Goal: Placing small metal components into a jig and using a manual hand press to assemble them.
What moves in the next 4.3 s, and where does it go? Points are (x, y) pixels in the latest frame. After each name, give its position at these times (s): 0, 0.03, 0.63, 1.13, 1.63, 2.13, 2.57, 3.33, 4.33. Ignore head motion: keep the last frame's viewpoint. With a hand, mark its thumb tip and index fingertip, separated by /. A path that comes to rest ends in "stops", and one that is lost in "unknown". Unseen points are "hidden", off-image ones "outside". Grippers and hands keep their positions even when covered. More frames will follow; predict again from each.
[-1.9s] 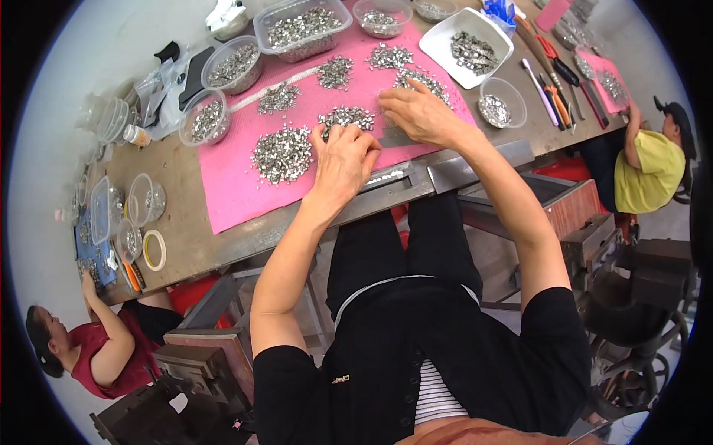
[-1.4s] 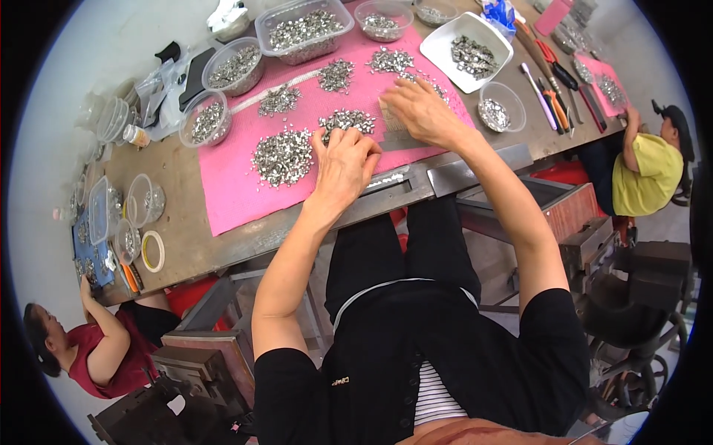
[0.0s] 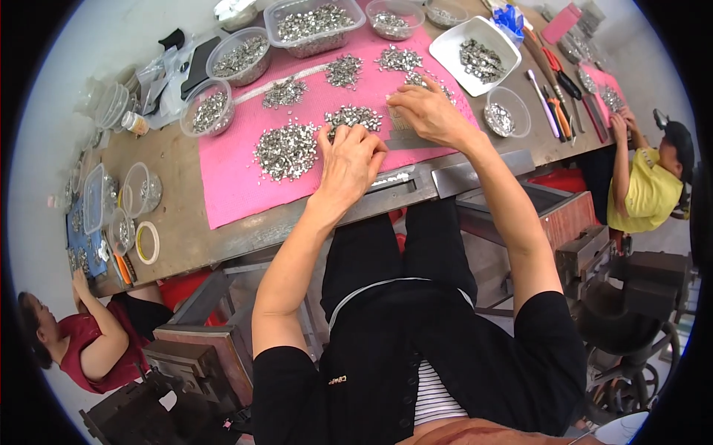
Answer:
right hand: (400, 110)/(390, 97) (403, 110)/(393, 100) (411, 93)/(399, 78) (411, 93)/(402, 75) (409, 93)/(398, 73) (412, 91)/(402, 71) (405, 95)/(393, 75) (412, 108)/(406, 100) (401, 111)/(402, 107)

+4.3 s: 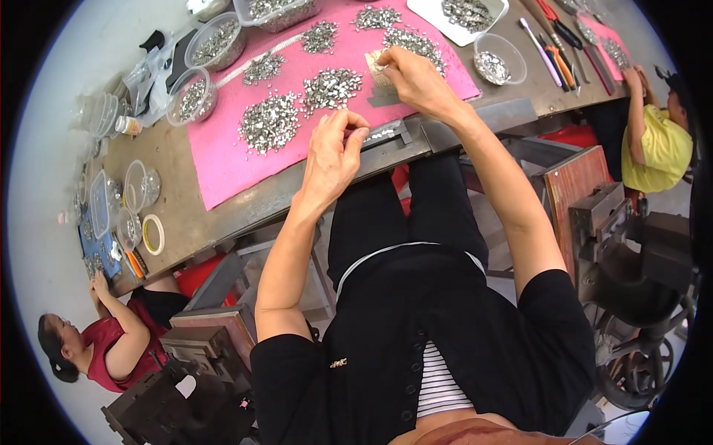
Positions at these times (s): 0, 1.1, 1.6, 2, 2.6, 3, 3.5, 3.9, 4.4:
left hand: (361, 129)/(358, 126) (357, 119)/(356, 117) (374, 63)/(373, 60) (360, 84)/(358, 79) (378, 80)/(374, 75) (371, 91)/(366, 85) (368, 132)/(366, 129) (371, 137)/(371, 132) (370, 141)/(367, 134)
right hand: (384, 69)/(385, 64) (406, 85)/(402, 81) (411, 82)/(402, 80) (398, 97)/(399, 94) (396, 96)/(401, 87) (396, 95)/(398, 91) (404, 94)/(397, 87) (402, 115)/(397, 109) (397, 114)/(394, 108)

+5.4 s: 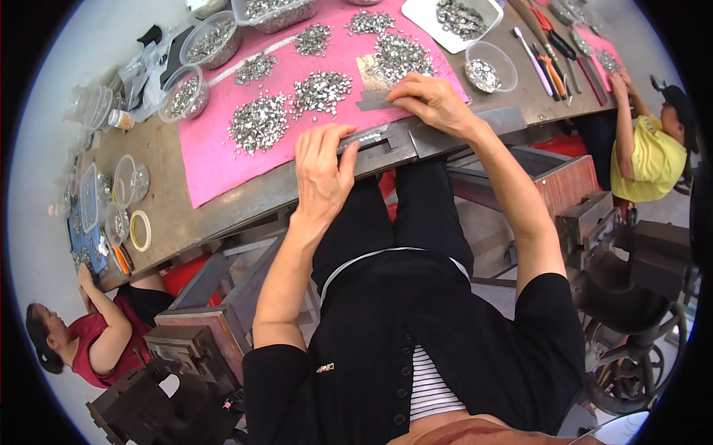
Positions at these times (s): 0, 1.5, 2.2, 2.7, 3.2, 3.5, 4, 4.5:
left hand: (355, 143)/(350, 130) (381, 113)/(377, 109) (341, 116)/(341, 105) (346, 137)/(340, 133) (357, 136)/(352, 131) (356, 136)/(352, 132) (363, 133)/(357, 130) (365, 139)/(361, 134)
right hand: (398, 102)/(391, 98) (388, 87)/(392, 82) (383, 124)/(381, 121) (377, 129)/(375, 125) (379, 133)/(375, 117) (382, 129)/(379, 119) stops

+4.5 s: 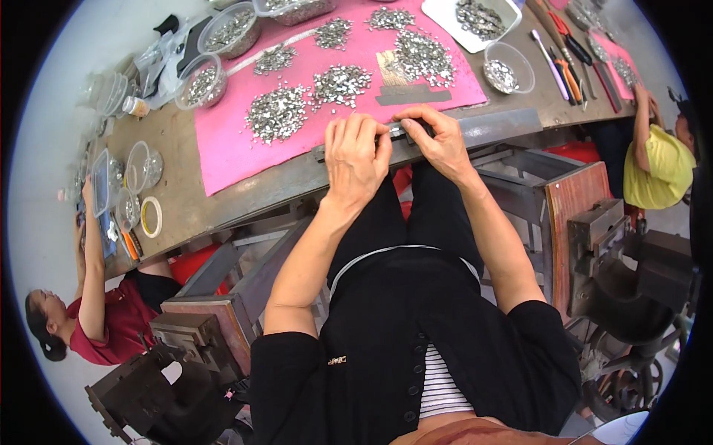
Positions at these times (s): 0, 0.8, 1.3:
left hand: (383, 135)/(379, 129) (279, 77)/(277, 74) (287, 63)/(284, 60)
right hand: (403, 122)/(398, 116) (318, 56)/(315, 55) (305, 51)/(308, 49)

